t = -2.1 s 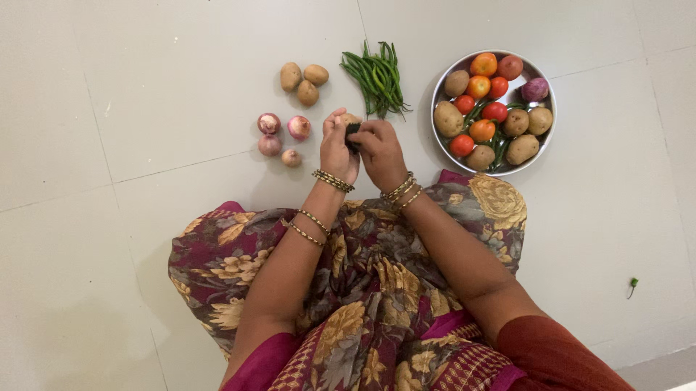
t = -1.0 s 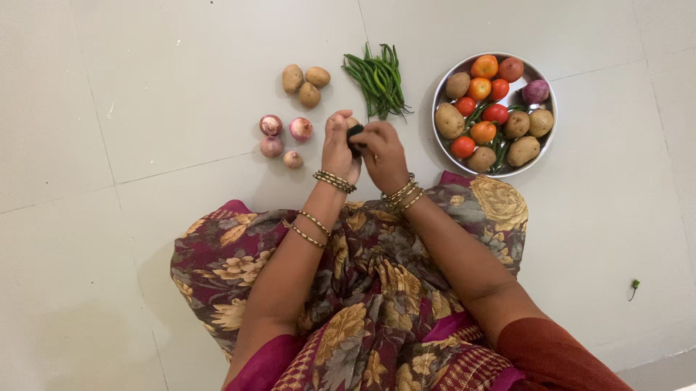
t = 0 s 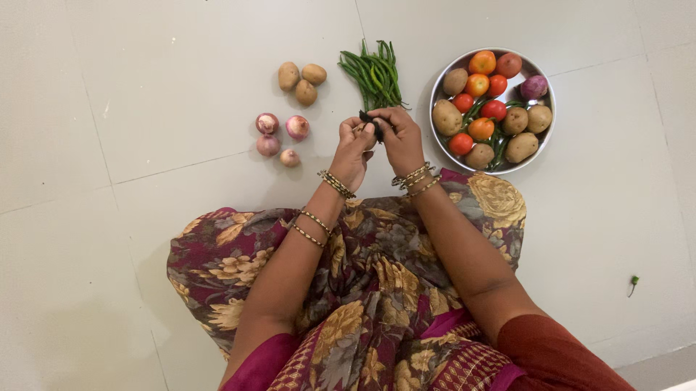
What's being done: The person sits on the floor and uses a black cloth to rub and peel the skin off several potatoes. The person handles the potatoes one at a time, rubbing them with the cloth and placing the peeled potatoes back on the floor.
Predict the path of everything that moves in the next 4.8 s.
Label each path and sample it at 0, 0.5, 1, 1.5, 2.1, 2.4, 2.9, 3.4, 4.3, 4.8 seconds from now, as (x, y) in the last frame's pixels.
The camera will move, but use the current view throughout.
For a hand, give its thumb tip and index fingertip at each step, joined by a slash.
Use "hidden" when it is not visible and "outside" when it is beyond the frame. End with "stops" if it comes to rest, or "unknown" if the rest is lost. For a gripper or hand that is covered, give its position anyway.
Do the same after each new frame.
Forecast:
small brown potato: (368, 135) (347, 124) (355, 130) (363, 136) (352, 125) hidden hidden hidden (353, 132) (359, 110)
black cloth: (373, 125) (350, 137) (361, 131) (367, 126) (353, 139) (359, 136) (368, 132) (379, 130) (351, 151) (357, 129)
left hand: (367, 126)/(362, 123) (332, 119)/(344, 115) (346, 119)/(357, 119) (360, 123)/(360, 119) (338, 119)/(347, 113) (342, 119)/(361, 116) (357, 124)/(359, 124) (365, 119)/(360, 119) (333, 119)/(351, 117) (338, 97)/(359, 99)
right hand: (377, 121)/(371, 115) (358, 146)/(353, 139) (371, 134)/(365, 127) (373, 133)/(368, 118) (356, 151)/(353, 142) (366, 142)/(361, 134) (377, 130)/(373, 122) (375, 133)/(376, 127) (353, 163)/(351, 156) (360, 135)/(359, 128)

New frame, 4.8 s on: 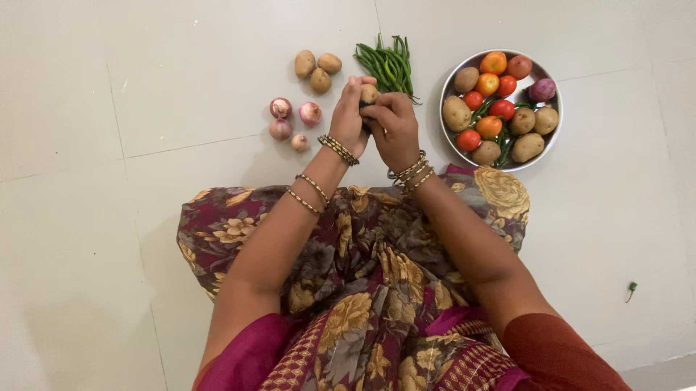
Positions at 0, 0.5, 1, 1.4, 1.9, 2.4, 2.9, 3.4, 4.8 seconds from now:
small brown potato: (369, 95) (378, 118) (356, 103) (378, 118) (363, 105) (380, 118) (360, 105) (370, 121) (376, 120)
black cloth: (365, 112) (377, 99) (354, 116) (380, 105) (365, 114) (387, 106) (365, 118) (379, 111) (385, 107)
left hand: (350, 79)/(370, 83) (360, 92)/(387, 101) (325, 85)/(356, 90) (378, 108)/(382, 104) (353, 100)/(356, 92) (383, 117)/(380, 102) (355, 107)/(355, 95) (366, 109)/(369, 102) (386, 115)/(375, 106)
right hand: (368, 119)/(367, 111) (384, 98)/(383, 93) (360, 126)/(359, 120) (388, 103)/(385, 95) (369, 121)/(370, 111) (396, 106)/(390, 98) (370, 126)/(369, 115) (387, 110)/(381, 102) (391, 114)/(384, 103)

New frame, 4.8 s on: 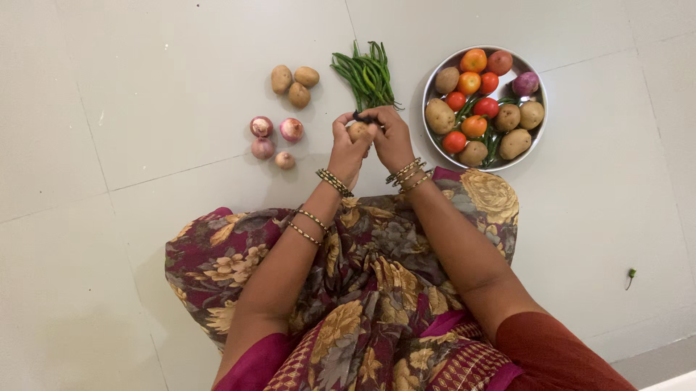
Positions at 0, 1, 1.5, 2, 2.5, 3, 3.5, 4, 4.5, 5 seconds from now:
small brown potato: (358, 131) (357, 130) (357, 130) (339, 119) (361, 131) (342, 121) (352, 127) (361, 133) (340, 118) (362, 132)
black cloth: (364, 118) (351, 131) (364, 119) (341, 138) (367, 121) (346, 135) (353, 133) (364, 121) (343, 134) (372, 121)
left hand: (367, 126)/(356, 117) (336, 113)/(350, 110) (351, 118)/(357, 114) (322, 113)/(337, 107) (357, 120)/(362, 115) (330, 115)/(337, 110) (337, 118)/(351, 113) (362, 128)/(360, 117) (327, 115)/(334, 106) (354, 121)/(362, 114)
right hand: (372, 124)/(363, 115) (359, 130)/(355, 123) (370, 117)/(364, 105) (347, 145)/(343, 137) (373, 117)/(367, 111) (353, 137)/(348, 129) (360, 133)/(355, 125) (373, 117)/(367, 110) (352, 141)/(349, 133) (380, 121)/(374, 111)

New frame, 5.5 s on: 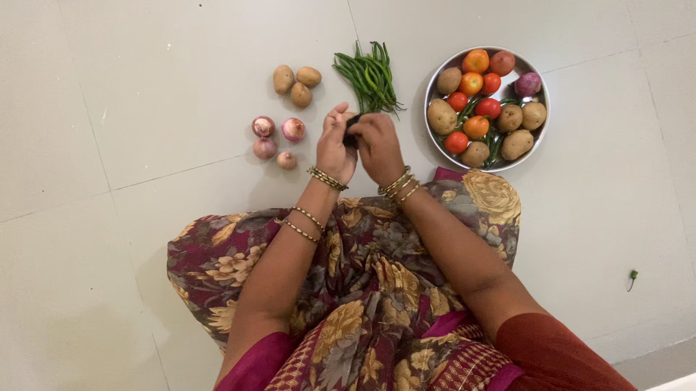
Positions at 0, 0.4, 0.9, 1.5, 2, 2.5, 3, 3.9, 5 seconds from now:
small brown potato: (348, 119) (355, 126) (364, 134) (347, 117) (365, 131) (345, 118) (355, 118) (353, 134) hidden
black cloth: (351, 131) (355, 126) (365, 119) (347, 132) (369, 117) (345, 131) (354, 130) (356, 123) (353, 130)
left hand: (336, 115)/(346, 105) (336, 114)/(353, 107) (352, 119)/(364, 111) (324, 108)/(345, 102) (364, 123)/(365, 111) (318, 110)/(344, 103) (334, 112)/(355, 105) (347, 118)/(349, 110) (337, 117)/(344, 110)
right hand: (359, 136)/(354, 129) (362, 134)/(357, 127) (372, 120)/(369, 113) (356, 137)/(354, 130) (377, 117)/(372, 110) (351, 143)/(347, 135) (355, 140)/(354, 132) (362, 127)/(362, 120) (361, 133)/(358, 125)

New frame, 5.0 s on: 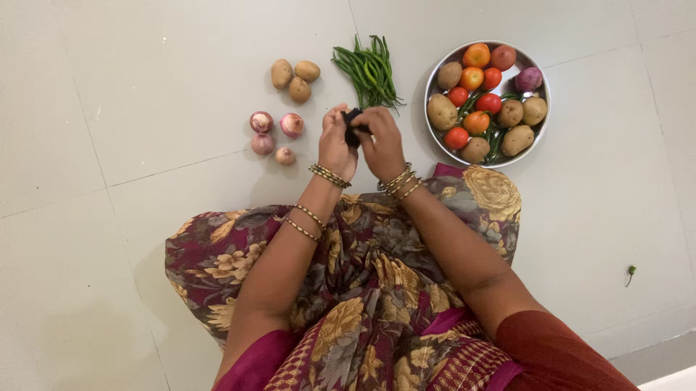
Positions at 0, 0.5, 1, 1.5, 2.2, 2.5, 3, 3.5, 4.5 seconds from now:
small brown potato: hidden (346, 114) (350, 112) (361, 130) (354, 132) (346, 115) hidden hidden (369, 130)
black cloth: (352, 127) (349, 135) (354, 133) (367, 122) (358, 118) (351, 125) (365, 114) (360, 121) (370, 114)
left hand: (336, 113)/(344, 106) (332, 109)/(343, 103) (338, 108)/(348, 102) (356, 113)/(362, 110) (342, 112)/(346, 107) (331, 110)/(341, 103) (360, 114)/(364, 108) (349, 115)/(353, 108) (362, 121)/(363, 114)
right hand: (361, 130)/(358, 122) (355, 138)/(352, 132) (361, 133)/(359, 128) (374, 117)/(372, 112) (362, 127)/(361, 120) (349, 142)/(348, 133) (374, 117)/(370, 111) (368, 123)/(363, 110) (379, 113)/(375, 105)

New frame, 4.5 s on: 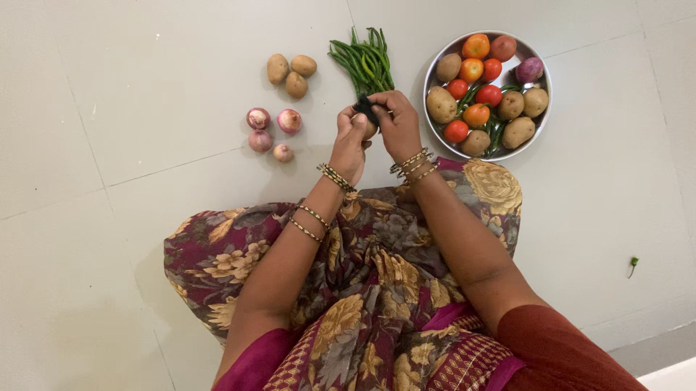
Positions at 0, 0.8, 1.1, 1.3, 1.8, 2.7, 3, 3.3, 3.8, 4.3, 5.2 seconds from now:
small brown potato: (365, 126) (341, 111) (347, 115) (351, 118) (362, 124) (337, 108) (341, 112) (349, 116) (362, 124) (338, 113) (339, 112)
black cloth: (367, 110) (348, 124) (357, 123) (356, 122) (369, 113) (345, 119) (349, 123) (353, 121) (365, 109) (342, 129) (358, 117)
left hand: (358, 117)/(359, 110) (324, 105)/(337, 99) (341, 108)/(349, 104) (341, 109)/(346, 103) (364, 116)/(362, 109) (323, 106)/(333, 99) (327, 106)/(338, 99) (333, 107)/(347, 102) (363, 117)/(362, 109) (322, 106)/(332, 100) (347, 110)/(351, 106)
right hand: (376, 108)/(371, 100) (357, 130)/(354, 123) (364, 120)/(361, 113) (364, 121)/(361, 113) (376, 112)/(371, 104) (344, 139)/(344, 131) (346, 140)/(344, 132) (354, 130)/(353, 122) (371, 109)/(367, 101) (344, 139)/(344, 133) (367, 115)/(364, 106)

